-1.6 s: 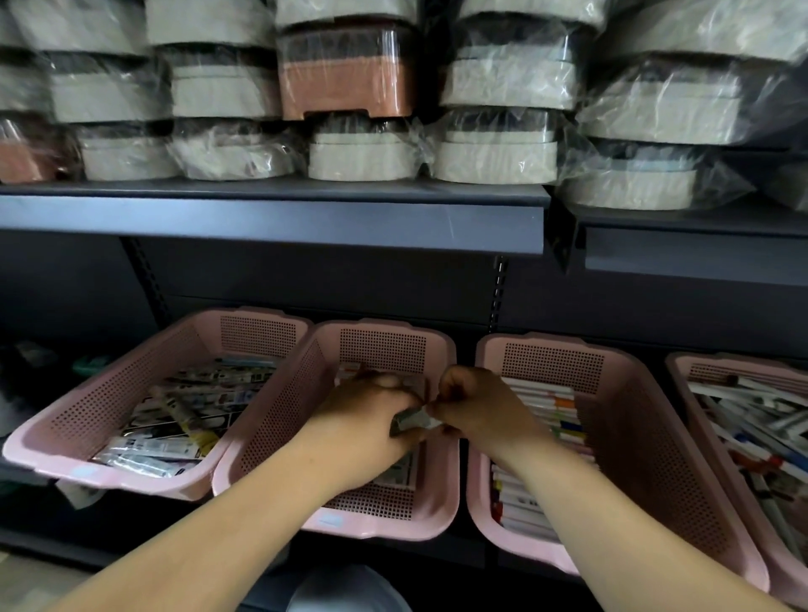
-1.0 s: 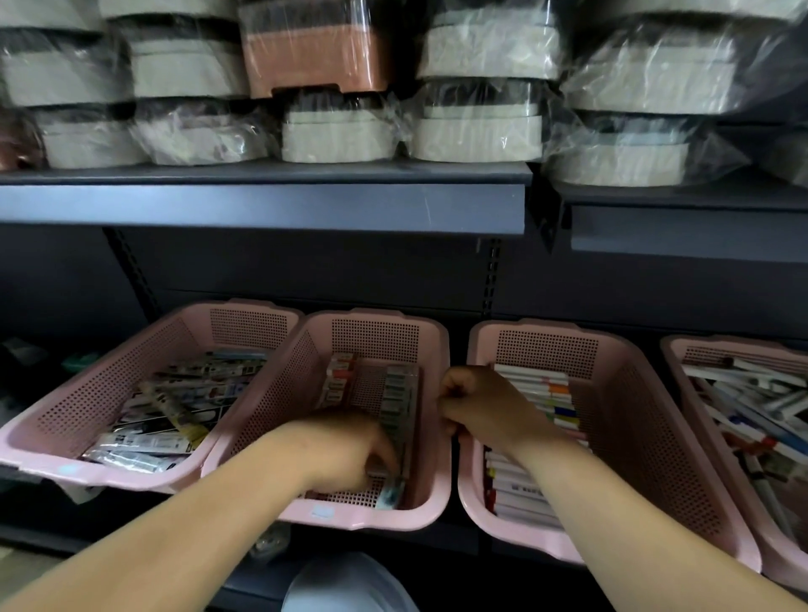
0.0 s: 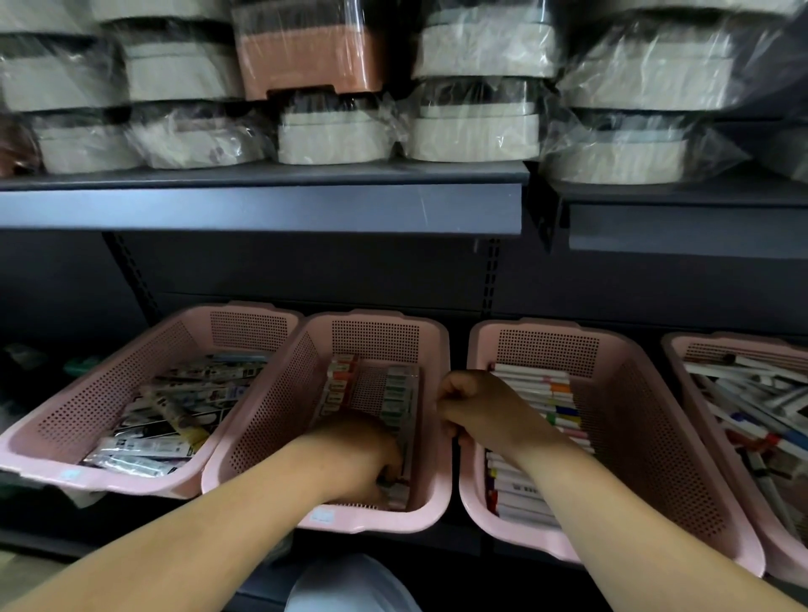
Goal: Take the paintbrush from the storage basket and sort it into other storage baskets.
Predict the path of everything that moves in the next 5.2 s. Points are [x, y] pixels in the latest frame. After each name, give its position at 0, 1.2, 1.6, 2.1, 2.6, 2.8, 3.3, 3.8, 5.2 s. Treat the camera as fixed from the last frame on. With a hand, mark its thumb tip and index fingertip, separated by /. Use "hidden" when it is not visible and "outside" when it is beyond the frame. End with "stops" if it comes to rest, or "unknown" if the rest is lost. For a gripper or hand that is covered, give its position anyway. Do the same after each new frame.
white marker with dark green band: hidden hidden hidden hidden hidden hidden [773, 447] [671, 371] [530, 475]
white marker with brown band: hidden hidden hidden hidden hidden hidden outside [747, 366] [640, 378]
white marker with red band: hidden hidden hidden hidden hidden hidden outside [743, 328] [635, 341]
left hand: [387, 488]/[370, 481] [678, 438]/[665, 422] outside/[800, 485] [799, 515]/[753, 466] outside/[804, 489] outside outside [722, 357]/[706, 310] [563, 422]/[563, 414]
right hand: [436, 404]/[439, 413] [720, 426]/[710, 425] outside [776, 450]/[759, 427] outside/[804, 441] outside outside [751, 366]/[737, 375] [642, 376]/[629, 386]

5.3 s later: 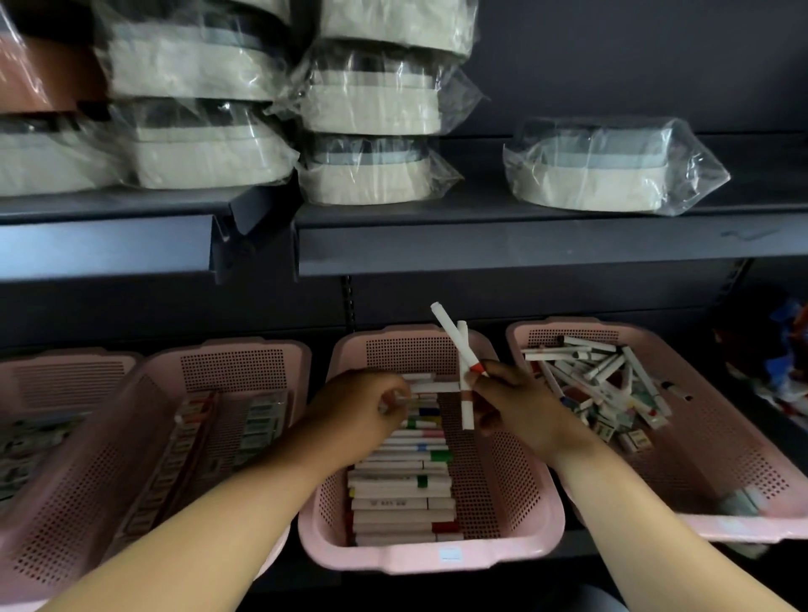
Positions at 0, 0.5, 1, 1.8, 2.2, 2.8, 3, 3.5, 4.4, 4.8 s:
white marker with blue cap: [434, 387] [418, 386] [415, 388] [411, 391] [411, 391] [411, 391] hidden hidden hidden hidden
white marker with brown band: [466, 376] [478, 384] [469, 387] [418, 377] hidden hidden hidden hidden hidden hidden
white marker with red band: [460, 339] [468, 347] [457, 352] [473, 331] [454, 336] [425, 372] [405, 380] hidden hidden hidden
left hand: [408, 406]/[414, 390] [396, 387]/[402, 394] [434, 377]/[444, 372] [398, 376]/[403, 380] [437, 361]/[444, 346] [409, 369]/[410, 371] [389, 381]/[385, 383] [535, 379]/[538, 376] [580, 425]/[582, 420] [595, 427]/[597, 419]
right hand: [467, 374]/[455, 382] [479, 385]/[466, 387] [469, 385]/[459, 390] [485, 365]/[475, 373] [466, 367]/[460, 378] [467, 373]/[468, 372] [502, 376]/[494, 372] [627, 369]/[621, 365] [607, 466]/[597, 447] [621, 458]/[606, 429]

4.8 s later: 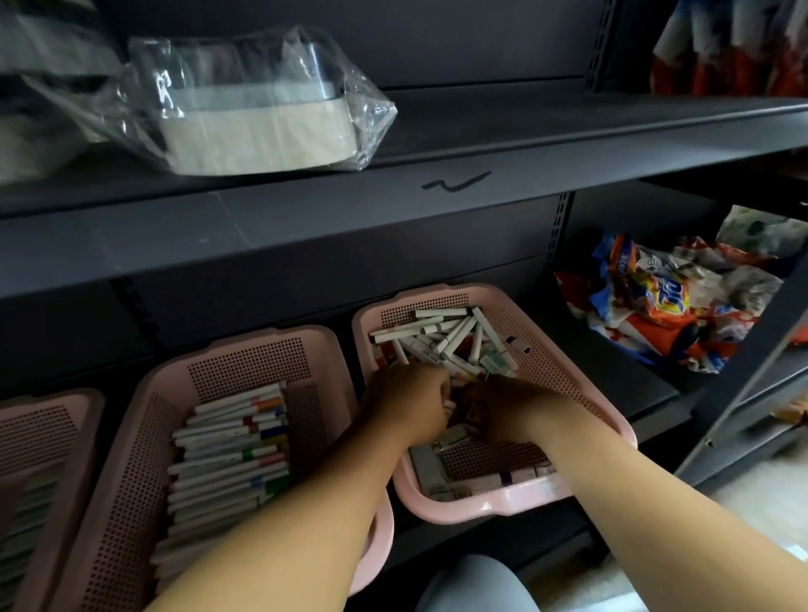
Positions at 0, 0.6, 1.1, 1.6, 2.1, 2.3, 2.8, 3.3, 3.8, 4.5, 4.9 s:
red and cream eraser: hidden [435, 362] [209, 355] outside outside outside outside hidden hidden hidden hidden
red and cream eraser: hidden [471, 370] [269, 366] [61, 449] outside outside outside outside outside outside outside
left hand: [443, 403]/[445, 394] [434, 359]/[439, 349] [223, 369]/[223, 362] outside outside outside outside outside outside outside outside
right hand: [473, 427]/[461, 399] [461, 395]/[441, 361] [273, 399]/[251, 371] [72, 491]/[36, 462] outside outside outside outside outside outside outside

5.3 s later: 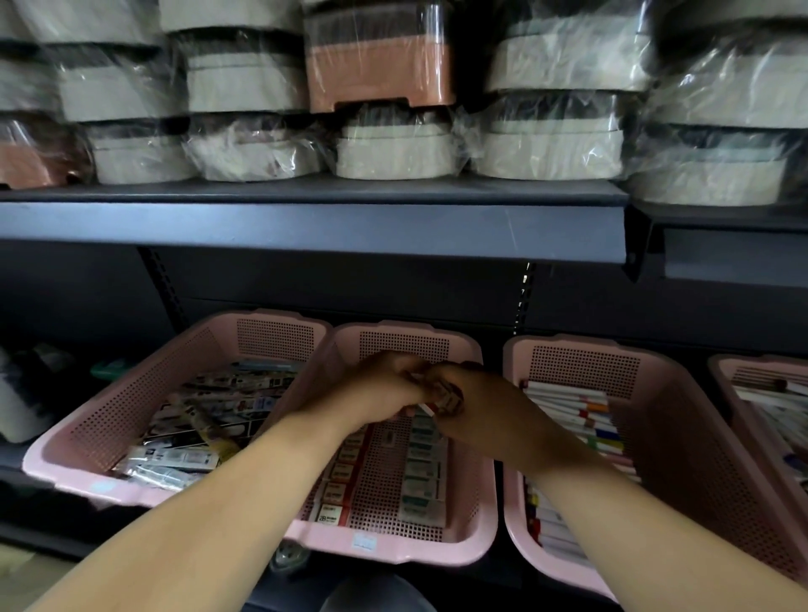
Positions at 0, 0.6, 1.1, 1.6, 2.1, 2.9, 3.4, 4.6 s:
red and cream eraser: [438, 396] [427, 372] [406, 398] [355, 401] [361, 407] [362, 407] hidden hidden
red and cream eraser: hidden [448, 389] [434, 406] [434, 409] [436, 409] [436, 411] [415, 397] [373, 389]
left hand: [443, 392]/[443, 386] [429, 375]/[424, 359] [420, 406]/[415, 397] [369, 404]/[359, 404] [366, 401]/[367, 402] [368, 398]/[371, 402] [431, 395]/[426, 394] [380, 410]/[397, 385]
right hand: [434, 414]/[421, 380] [423, 398]/[429, 389] [414, 412]/[413, 403] [416, 418]/[426, 418] [417, 415]/[425, 411] [415, 421]/[422, 412] [416, 415]/[400, 379] [397, 428]/[394, 399]

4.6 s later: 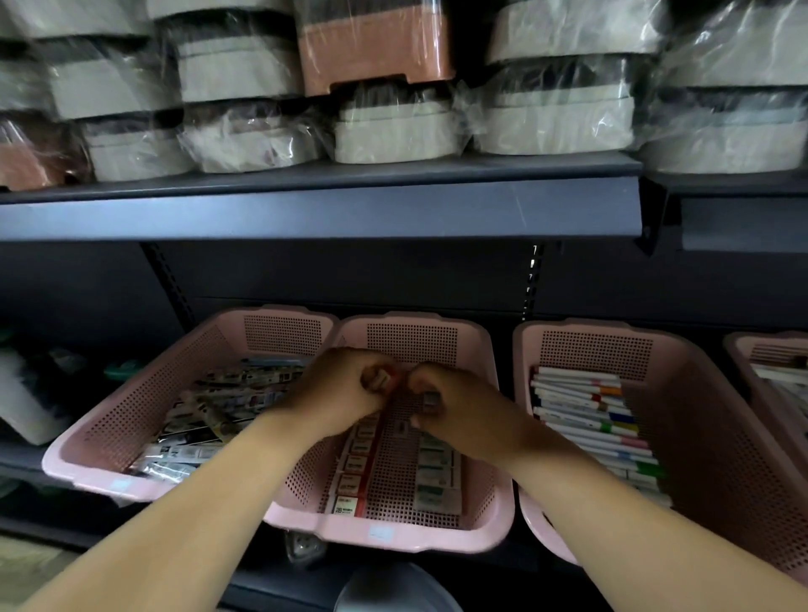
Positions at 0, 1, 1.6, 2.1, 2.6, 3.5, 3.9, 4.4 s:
red and cream eraser: [383, 380] [367, 411] hidden hidden hidden hidden hidden hidden
left hand: [390, 401]/[407, 375] [364, 409]/[377, 413] [377, 396]/[385, 408] [379, 397]/[387, 409] [378, 401]/[377, 410] [377, 409]/[384, 410] [480, 380]/[487, 366] outside
right hand: [408, 418]/[404, 389] [440, 402]/[435, 395] [440, 401]/[437, 399] [441, 404]/[438, 403] [443, 405]/[439, 407] [444, 405]/[439, 407] [542, 372]/[536, 367] outside

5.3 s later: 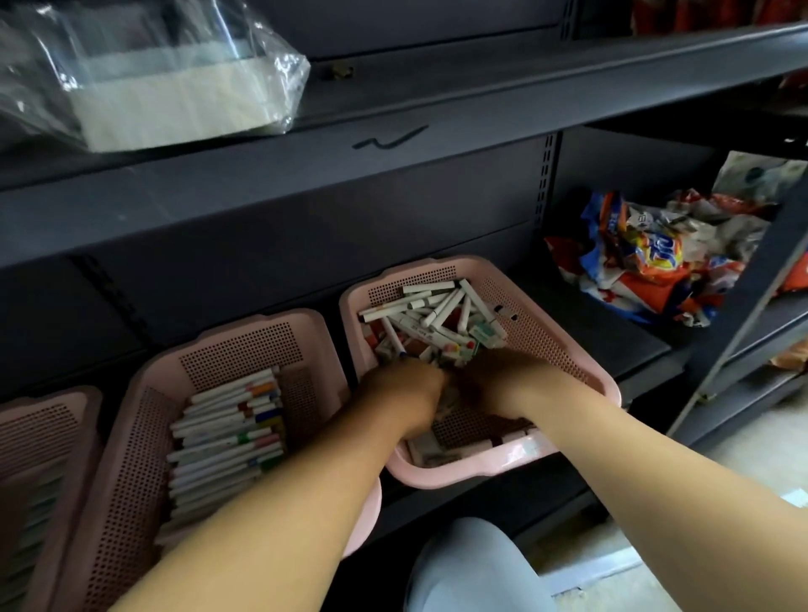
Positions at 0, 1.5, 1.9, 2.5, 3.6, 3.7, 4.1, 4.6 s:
slim white refill packet with red label: hidden [458, 324] [456, 324] [452, 320] [442, 292] [415, 287] [213, 320] outside
green and white eraser: hidden hidden hidden [450, 431] [472, 360] [462, 337] [256, 341] outside
left hand: [426, 398]/[440, 391] [446, 353]/[448, 352] [443, 352]/[445, 354] [440, 348]/[444, 346] [424, 325]/[429, 330] [400, 323]/[405, 330] [208, 371]/[184, 397] outside
right hand: [470, 397]/[469, 391] [456, 409]/[449, 395] [445, 437]/[412, 401] [450, 430]/[424, 416] [459, 379]/[450, 365] [443, 350]/[437, 329] [267, 371]/[264, 352] outside

